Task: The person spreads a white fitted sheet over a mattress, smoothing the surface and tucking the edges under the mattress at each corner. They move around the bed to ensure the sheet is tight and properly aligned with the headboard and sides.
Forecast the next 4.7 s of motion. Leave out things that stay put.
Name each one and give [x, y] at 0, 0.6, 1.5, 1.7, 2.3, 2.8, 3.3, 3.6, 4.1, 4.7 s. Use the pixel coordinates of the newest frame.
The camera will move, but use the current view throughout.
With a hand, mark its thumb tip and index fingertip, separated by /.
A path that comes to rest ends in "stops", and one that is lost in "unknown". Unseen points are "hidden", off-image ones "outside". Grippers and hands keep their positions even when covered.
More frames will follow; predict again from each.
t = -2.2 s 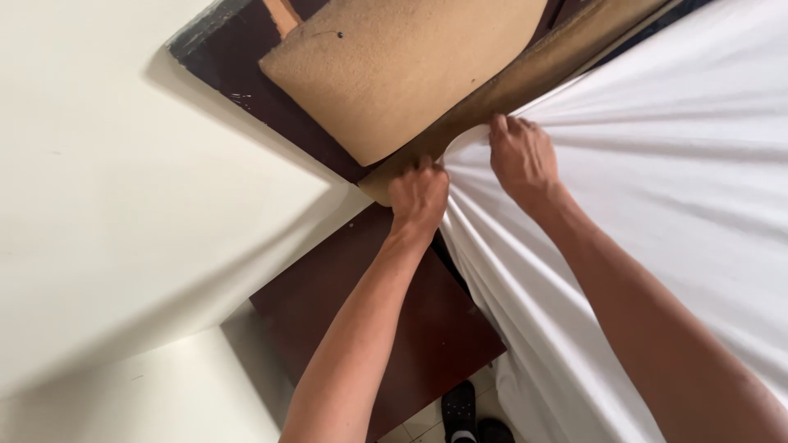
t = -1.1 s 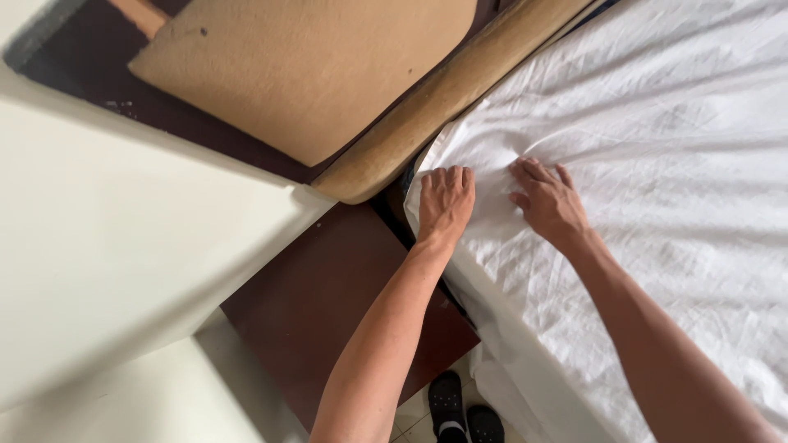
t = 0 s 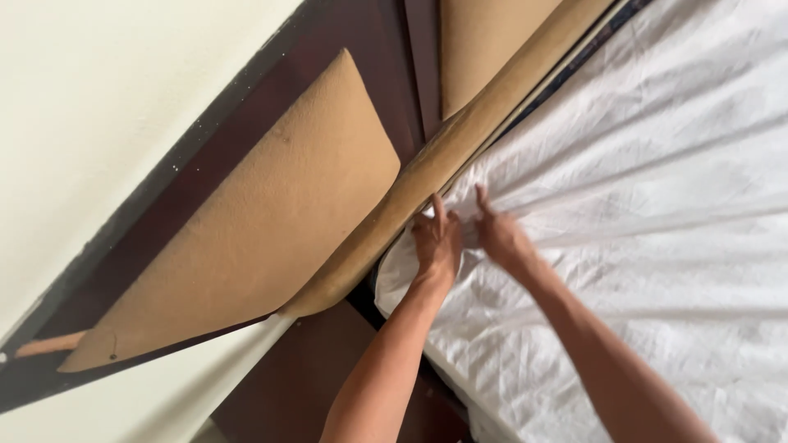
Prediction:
white bed sheet: [628, 234] [653, 241] [633, 253] [639, 265] [624, 272] [629, 302] [631, 289] [630, 290] [636, 294] [644, 270]
left hand: [445, 233]/[444, 220] [488, 222]/[478, 207] [432, 265]/[433, 232] [428, 268]/[420, 231] [454, 282]/[418, 245] [454, 278]/[437, 273] [469, 289]/[426, 258] [442, 293]/[408, 267] [431, 319]/[427, 295] [479, 334]/[483, 331]
right hand: [481, 231]/[485, 191] [519, 196]/[517, 181] [487, 231]/[494, 174] [499, 245]/[495, 196] [476, 257]/[465, 226] [461, 273]/[462, 229] [466, 278]/[445, 235] [445, 295]/[435, 254] [502, 303]/[504, 274] [508, 380]/[512, 368]

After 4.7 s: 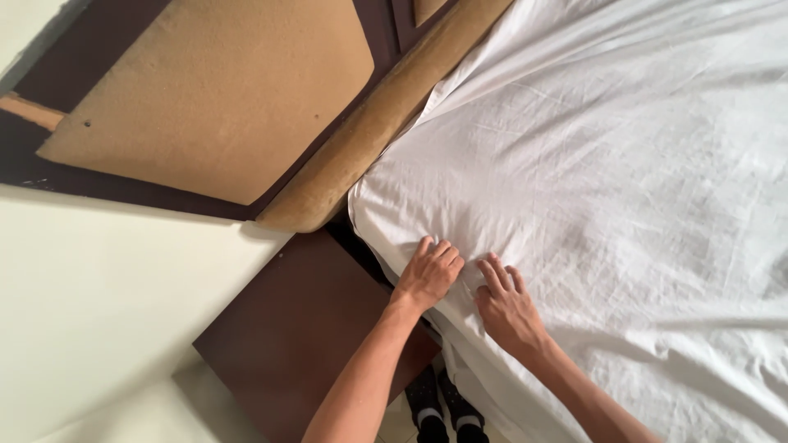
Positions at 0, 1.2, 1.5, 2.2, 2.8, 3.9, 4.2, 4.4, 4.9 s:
white bed sheet: [603, 197] [575, 193] [571, 199] [550, 208] [522, 215] [572, 260] [573, 255] [567, 250] [565, 235]
left hand: [453, 266]/[457, 263] [436, 255]/[436, 251] [427, 269]/[435, 251] [411, 268]/[413, 266] [435, 340]/[438, 323] [457, 362]/[455, 326] [457, 356]/[474, 337] [456, 363]/[466, 341] [452, 348]/[456, 318]
right hand: [477, 303]/[482, 293] [480, 308]/[483, 307] [479, 300]/[483, 294] [482, 300]/[481, 288] [467, 354]/[453, 333] [497, 407]/[480, 374] [498, 398]/[483, 370] [498, 389]/[483, 362] [498, 383]/[487, 356]

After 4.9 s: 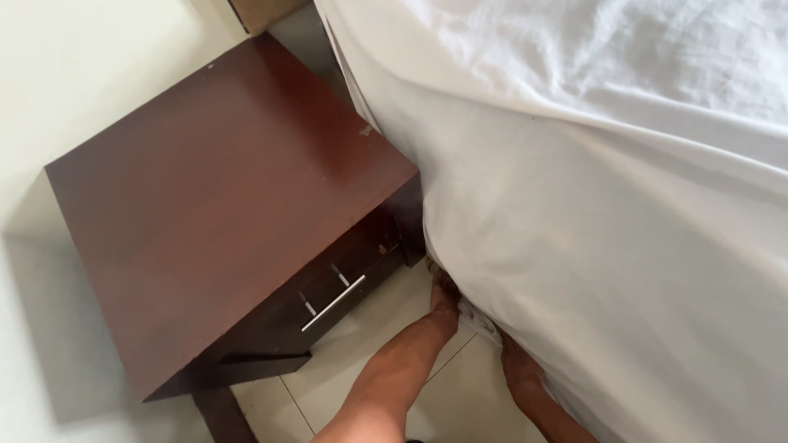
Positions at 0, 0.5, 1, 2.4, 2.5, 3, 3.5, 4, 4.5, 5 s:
white bed sheet: [603, 185] [619, 180] [636, 167] [740, 110] [718, 101] [725, 64] [718, 86] outside [787, 167] outside
left hand: [452, 315]/[461, 282] [449, 317]/[459, 284] [456, 304]/[461, 286] [601, 183]/[616, 169] [640, 211]/[670, 171] [715, 296]/[740, 236] [635, 339]/[626, 258] [630, 318]/[642, 255] [658, 334]/[657, 299] [662, 385]/[661, 372]
right hand: [505, 357]/[494, 324] [476, 363]/[474, 327] [517, 347]/[493, 308] [758, 271]/outside outside [744, 380]/outside [657, 392]/[657, 302] [711, 353]/[723, 302] [712, 345]/[711, 340] outside

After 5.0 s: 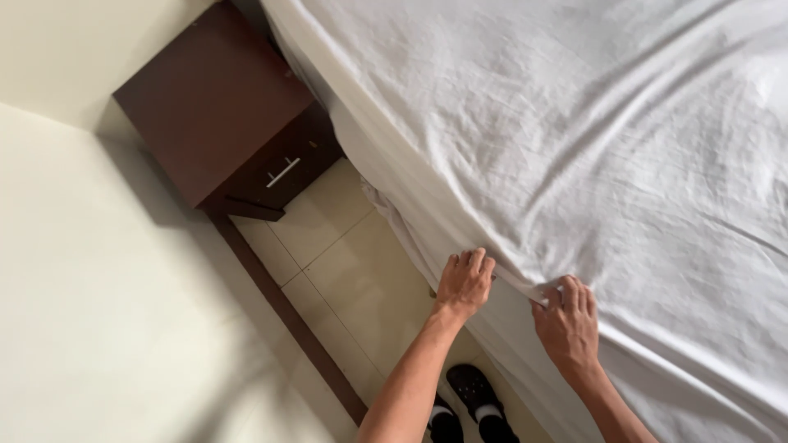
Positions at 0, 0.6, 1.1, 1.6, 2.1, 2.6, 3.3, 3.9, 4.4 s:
white bed sheet: [579, 172] [575, 195] [621, 257] [651, 282] [684, 355] [726, 395] [736, 389] [733, 378] [716, 365]
left hand: [486, 273]/[485, 265] [503, 284]/[509, 278] [494, 333]/[503, 313] [527, 398]/[529, 381] [547, 442]/[550, 437] outside outside outside outside
right hand: [526, 302]/[541, 290] [536, 328]/[549, 319] [547, 378]/[570, 369] [545, 408]/[558, 395] outside outside outside outside outside

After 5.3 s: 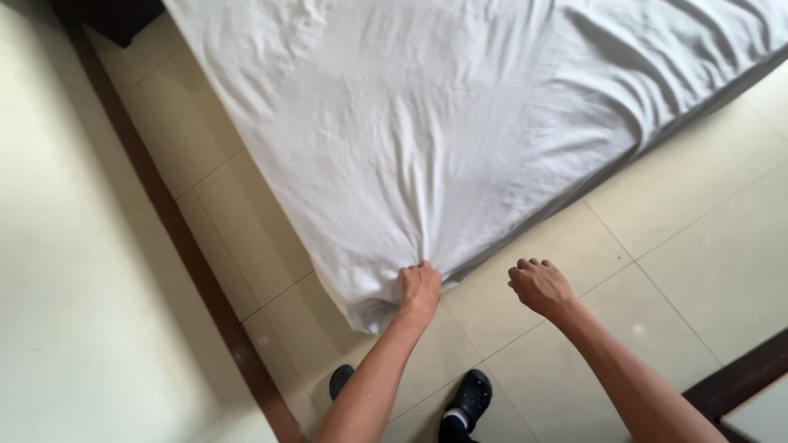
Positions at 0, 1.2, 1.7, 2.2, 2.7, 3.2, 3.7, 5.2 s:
white bed sheet: [443, 111] [477, 107] [527, 15] outside stops
left hand: [431, 283]/[430, 283] [549, 247]/[550, 251] [623, 202]/[610, 198] outside outside outside outside outside
right hand: [511, 286]/[518, 284] [655, 152]/[649, 140] [698, 138]/[694, 125] outside outside outside outside outside

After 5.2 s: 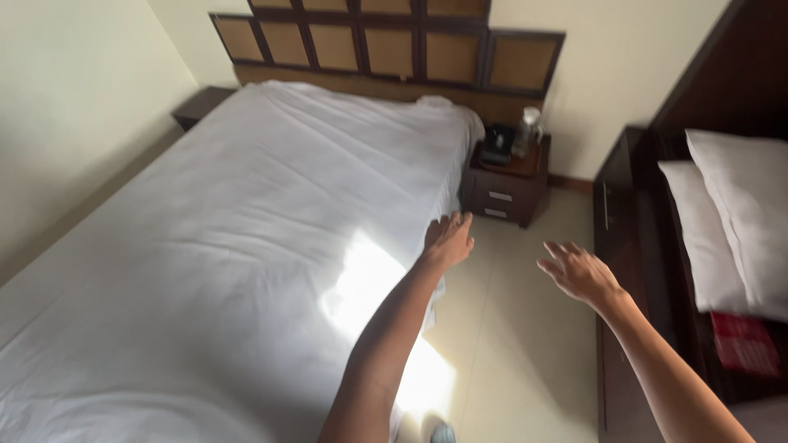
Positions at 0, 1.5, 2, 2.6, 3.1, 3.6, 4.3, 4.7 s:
white bed sheet: [246, 246] [246, 246] [246, 246] [246, 246] [339, 131] [348, 122] [351, 128] [351, 130]
left hand: [471, 238]/[468, 213] [414, 102]/[406, 90] [402, 97]/[394, 89] [419, 101]/[411, 92] [417, 105]/[411, 89] [425, 101]/[409, 81] [420, 105]/[418, 89] [433, 99]/[429, 76]
right hand: [542, 267]/[550, 245] [473, 89]/[464, 87] [439, 78]/[431, 76] [433, 79]/[425, 79] [429, 86]/[420, 76] [425, 83]/[423, 80] [445, 83]/[441, 73] [436, 78]/[442, 86]

